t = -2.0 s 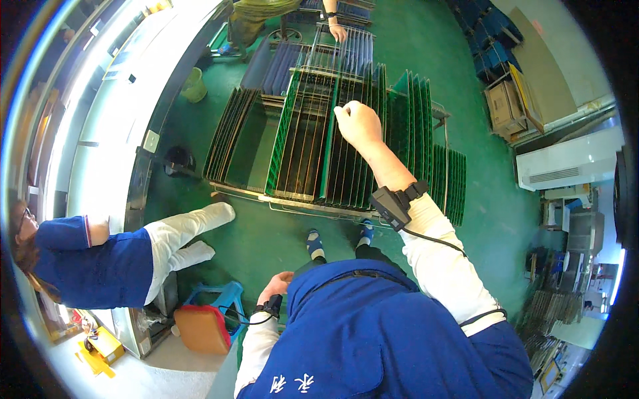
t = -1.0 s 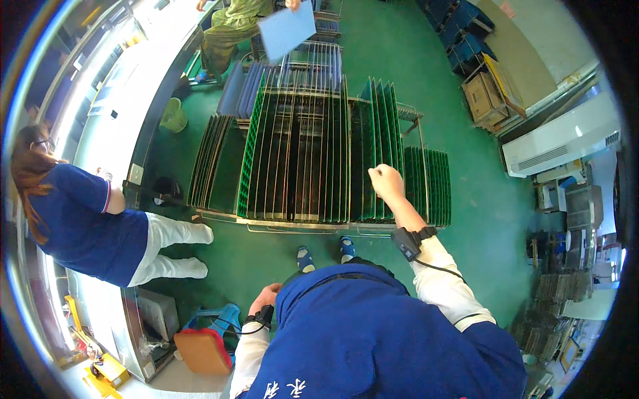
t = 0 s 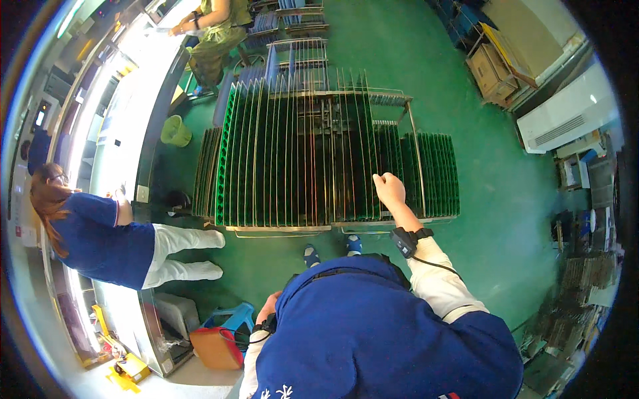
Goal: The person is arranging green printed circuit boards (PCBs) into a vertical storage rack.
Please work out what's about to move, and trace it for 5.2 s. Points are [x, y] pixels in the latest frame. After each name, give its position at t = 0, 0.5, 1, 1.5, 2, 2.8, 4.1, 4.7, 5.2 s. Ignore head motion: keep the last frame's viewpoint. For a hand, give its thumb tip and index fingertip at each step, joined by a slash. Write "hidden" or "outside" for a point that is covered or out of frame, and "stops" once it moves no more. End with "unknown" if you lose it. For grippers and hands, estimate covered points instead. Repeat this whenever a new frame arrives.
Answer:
left hand: [291, 298]/[287, 293] [291, 302]/[286, 298] [296, 305]/[290, 302] [302, 306]/[297, 304] [305, 306]/[297, 303] [302, 305]/[297, 302] [333, 244]/[333, 238] [338, 242]/[338, 236] [343, 238]/[338, 231]
right hand: [375, 175]/[382, 184] [375, 176]/[380, 181] [375, 165]/[380, 166] [375, 160]/[380, 162] [375, 154]/[382, 156] [378, 154]/[384, 154] [415, 177]/[419, 182] [388, 150]/[393, 161] [406, 159]/[410, 166]

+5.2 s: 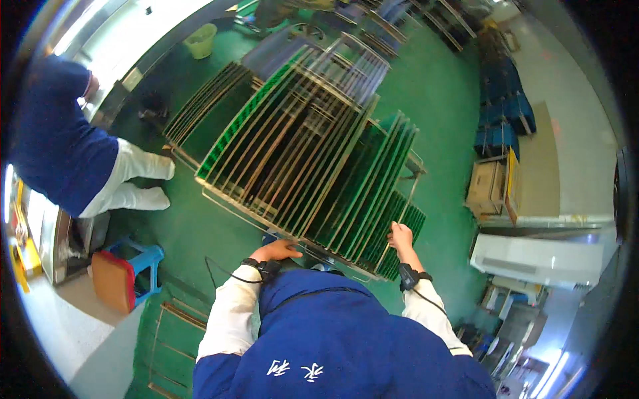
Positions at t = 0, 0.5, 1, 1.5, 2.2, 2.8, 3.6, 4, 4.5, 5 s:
metal slotted rack with green circuit boards: [367, 199] [357, 197] [360, 201] [361, 199] [364, 205] [402, 233] [409, 239] [405, 236] [407, 243] [407, 245]
green printed circuit board: [388, 198] [372, 202] [371, 190] [375, 190] [371, 190] [420, 228] [429, 242] [426, 244] [434, 249] [425, 247]
green printed circuit board: [380, 194] [364, 197] [363, 186] [366, 186] [360, 186] [410, 225] [421, 239] [417, 241] [425, 248] [416, 246]
left hand: [301, 256]/[296, 243] [297, 244]/[289, 241] [275, 251]/[275, 247] [293, 266]/[292, 259] [296, 280]/[296, 266] [357, 285]/[355, 280] [368, 284]/[366, 281] [367, 287]/[366, 284] [374, 295]/[373, 291] [371, 293]/[370, 288]
right hand: [393, 222]/[391, 229] [398, 239]/[396, 245] [391, 234]/[389, 237] [393, 225]/[386, 231] [387, 227]/[386, 230] [415, 257]/[414, 260] [417, 265]/[416, 268] stops

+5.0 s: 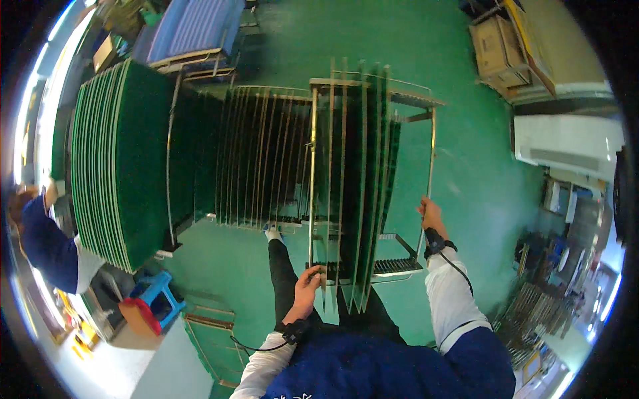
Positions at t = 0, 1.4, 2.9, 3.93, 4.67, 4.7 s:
green printed circuit board: [381, 185] [355, 180] [390, 176] [586, 143] [258, 164] [257, 165]
green printed circuit board: [371, 184] [358, 181] [375, 185] stops
left hand: [319, 277]/[319, 268] [328, 280]/[330, 270] [258, 265]/[257, 261] [232, 249]/[232, 245] [211, 283]/[210, 279] [211, 284]/[211, 281]
right hand: [422, 196]/[422, 202] [424, 186]/[422, 191] [389, 210]/[396, 215] unknown

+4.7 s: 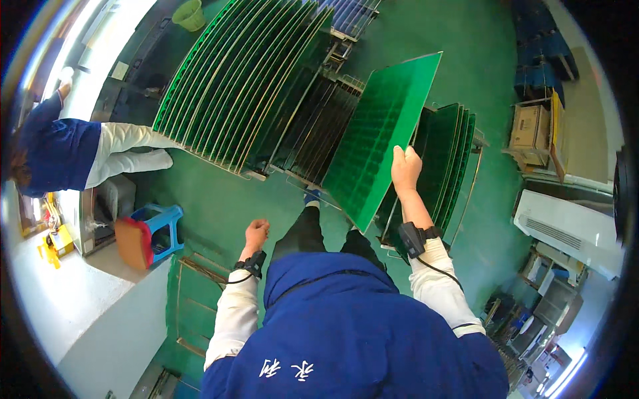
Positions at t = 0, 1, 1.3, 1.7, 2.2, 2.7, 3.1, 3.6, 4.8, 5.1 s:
green printed circuit board: [380, 140] [357, 142] [358, 142] [357, 141] [357, 134] [366, 147] [366, 147] hidden hidden hidden
green printed circuit board: [457, 178] [457, 178] [457, 178] [457, 178] [457, 178] [457, 178] [453, 186] [456, 184] [442, 141] [400, 155]
left hand: [268, 224]/[266, 221] [260, 251]/[259, 249] [262, 246]/[262, 244] [262, 242]/[262, 240] [263, 239]/[262, 238] [270, 227]/[269, 225] [277, 212]/[275, 209] [279, 216]/[277, 213] [273, 220]/[271, 216] [265, 227]/[264, 224]
right hand: [397, 146]/[399, 155] [355, 146]/[358, 153] [350, 150]/[354, 156] [350, 150]/[354, 155] [349, 140]/[353, 148] [413, 151]/[416, 156] [456, 192]/[457, 200] [454, 198]/[457, 206] [465, 167]/[463, 185] [409, 167]/[411, 180]

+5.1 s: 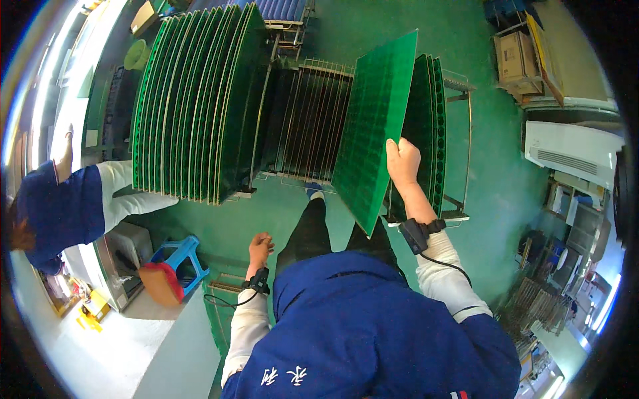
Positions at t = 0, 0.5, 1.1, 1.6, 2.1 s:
green printed circuit board: [376, 130] [360, 128] [360, 127] [358, 127] [353, 123]
left hand: [269, 237]/[268, 234] [263, 246]/[262, 243] [262, 252]/[261, 249] [259, 249]/[258, 246] [258, 248]/[258, 245]
right hand: [389, 141]/[396, 153] [364, 142]/[368, 149] [361, 141]/[364, 147] [356, 140]/[359, 145] [351, 133]/[355, 138]

